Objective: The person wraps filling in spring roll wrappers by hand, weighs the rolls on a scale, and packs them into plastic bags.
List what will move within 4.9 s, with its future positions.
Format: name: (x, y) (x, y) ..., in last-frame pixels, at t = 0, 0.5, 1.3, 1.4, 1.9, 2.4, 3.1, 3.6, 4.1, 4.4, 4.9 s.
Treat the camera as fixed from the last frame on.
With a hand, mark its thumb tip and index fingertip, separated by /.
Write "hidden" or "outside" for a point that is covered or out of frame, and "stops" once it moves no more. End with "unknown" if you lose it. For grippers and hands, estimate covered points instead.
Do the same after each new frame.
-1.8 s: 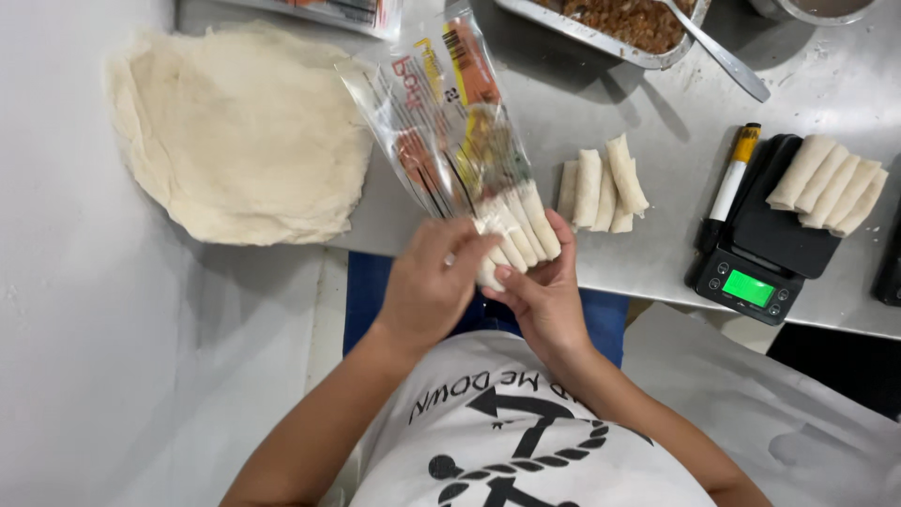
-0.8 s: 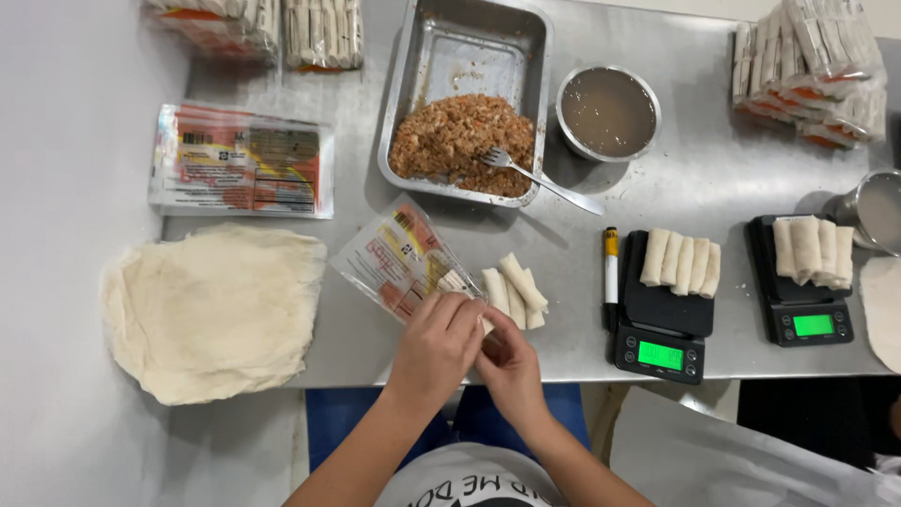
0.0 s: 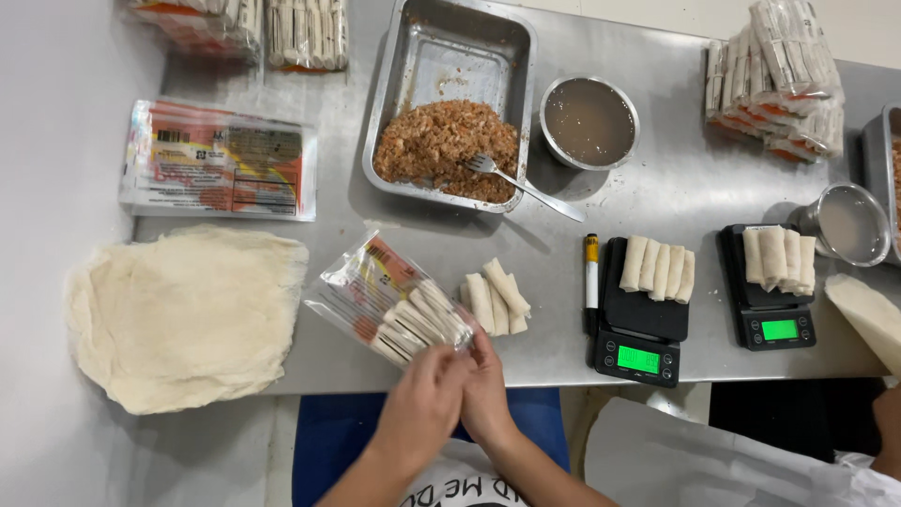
bunch of spring rolls: (421, 324) (393, 317) (363, 295) (361, 284) (352, 279) (352, 286) stops
spring roll: (507, 287) (507, 287) (507, 287) (507, 287) (507, 287) (557, 275) (533, 311) (566, 390) (536, 354) (566, 373) (551, 360)
spring roll: (480, 301) (480, 301) (480, 301) (480, 301) (480, 301) (487, 298) (511, 306) (551, 384) (525, 351) (554, 368) (540, 356)
spring roll: (466, 299) (466, 299) (466, 299) (466, 299) (466, 299) (466, 299) (466, 299) (479, 310) (508, 342) (541, 360) (528, 351)
spring roll: hidden hidden hidden hidden hidden (517, 274) (517, 274) (517, 274) (517, 274) (507, 290) (533, 305)
left hand: (458, 370)/(470, 355) (441, 365)/(453, 342) (433, 336)/(435, 326) (435, 351)/(443, 332) (396, 340)/(396, 292) (484, 304)/(493, 305) (524, 328)/(514, 279) (478, 319)/(482, 312) (503, 346)/(511, 317) (480, 303)/(494, 298) (506, 340)/(516, 314)
right hand: (445, 355)/(461, 306) (433, 356)/(433, 325) (403, 357)/(388, 313) (394, 354)/(375, 315) (423, 375)/(413, 362) (547, 286)/(542, 258) (527, 315)/(516, 284) (546, 372)/(534, 353) (505, 339)/(502, 306) (529, 355)/(528, 334) (514, 333)/(519, 315)

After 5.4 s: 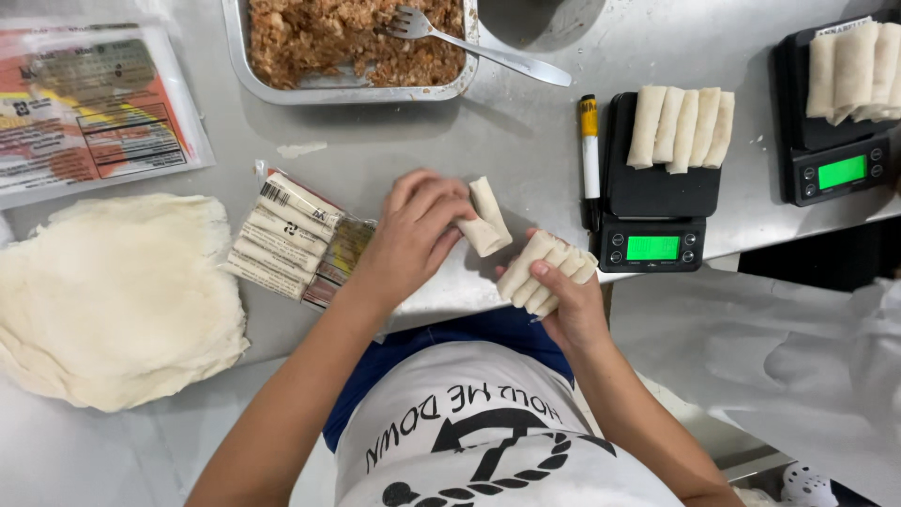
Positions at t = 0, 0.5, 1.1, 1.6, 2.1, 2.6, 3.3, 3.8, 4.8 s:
printed clear plastic bag: (310, 246) (310, 246) (310, 246) (310, 246) (310, 246) (317, 251) (363, 271) (373, 260) (312, 242)
bunch of spring rolls: (284, 234) (284, 234) (284, 234) (284, 234) (284, 234) (284, 234) (317, 232) (339, 244) (295, 202)
spring roll: (570, 286) (553, 275) (566, 282) (463, 358) (403, 348) (467, 394) (417, 341) (392, 316) hidden
spring roll: (559, 282) (541, 274) (549, 283) (460, 339) (406, 315) (464, 372) (423, 321) (401, 298) hidden
spring roll: (545, 275) (527, 269) (530, 279) (446, 328) (393, 306) (461, 355) (429, 304) (408, 281) hidden
spring roll: (525, 265) (508, 257) (490, 291) (203, 487) outside (413, 387) (390, 312) (357, 287) hidden
spring roll: (477, 232) (498, 244) (488, 270) (396, 333) (335, 329) (448, 329) (431, 278) (411, 250) hidden
spring roll: (490, 208) (490, 208) (450, 246) (368, 350) (304, 343) (440, 318) (431, 266) (411, 238) hidden
left hand: (462, 230)/(472, 220) (484, 276)/(501, 229) (440, 241)/(458, 199) (412, 390)/(342, 301) (311, 443)/(222, 281) (378, 313)/(374, 275) (314, 256)/(301, 220) (310, 259)/(278, 221) (366, 333)/(283, 283)
right hand: (529, 267)/(524, 229) (503, 254)/(511, 221) (508, 269)/(507, 221) (407, 362)/(403, 280) (377, 374)/(450, 349) (478, 372)/(444, 294) (447, 311)/(453, 255) (429, 298)/(433, 237) (379, 293)/(347, 246)

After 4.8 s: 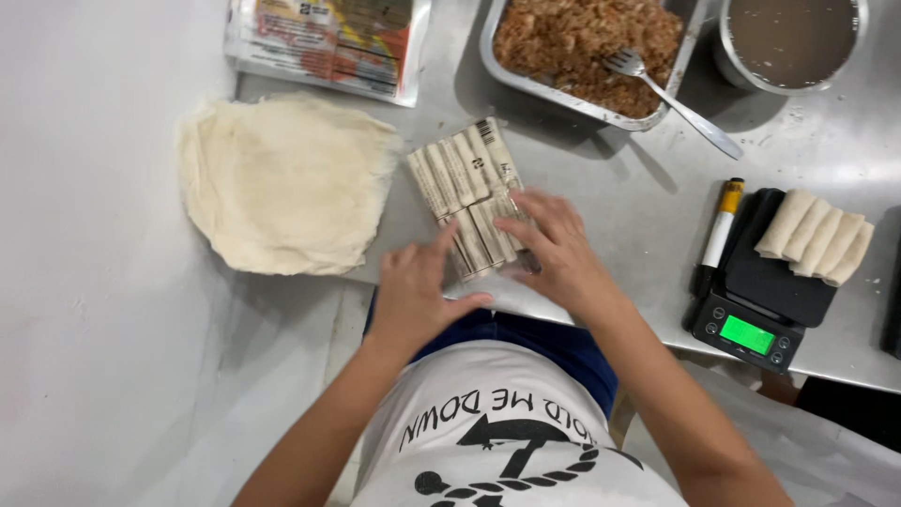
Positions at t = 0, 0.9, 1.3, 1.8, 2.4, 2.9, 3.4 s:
printed clear plastic bag: (472, 200) (435, 208) (443, 199) outside outside hidden hidden
bunch of spring rolls: (460, 166) (451, 159) (456, 165) outside hidden hidden hidden
metal tray of filling: (597, 42) (597, 42) (597, 42) (597, 42) outside outside outside
left hand: (487, 292)/(446, 219) (417, 272)/(430, 269) (433, 257)/(449, 274) outside (496, 57)/(494, 50) (503, 157)/(489, 126) (370, 239)/(350, 211)
right hand: (500, 268)/(503, 214) (397, 238)/(375, 193) (528, 195)/(513, 167) (581, 269)/(570, 262) (575, 271)/(565, 261) (580, 273)/(572, 266) (628, 222)/(640, 173)

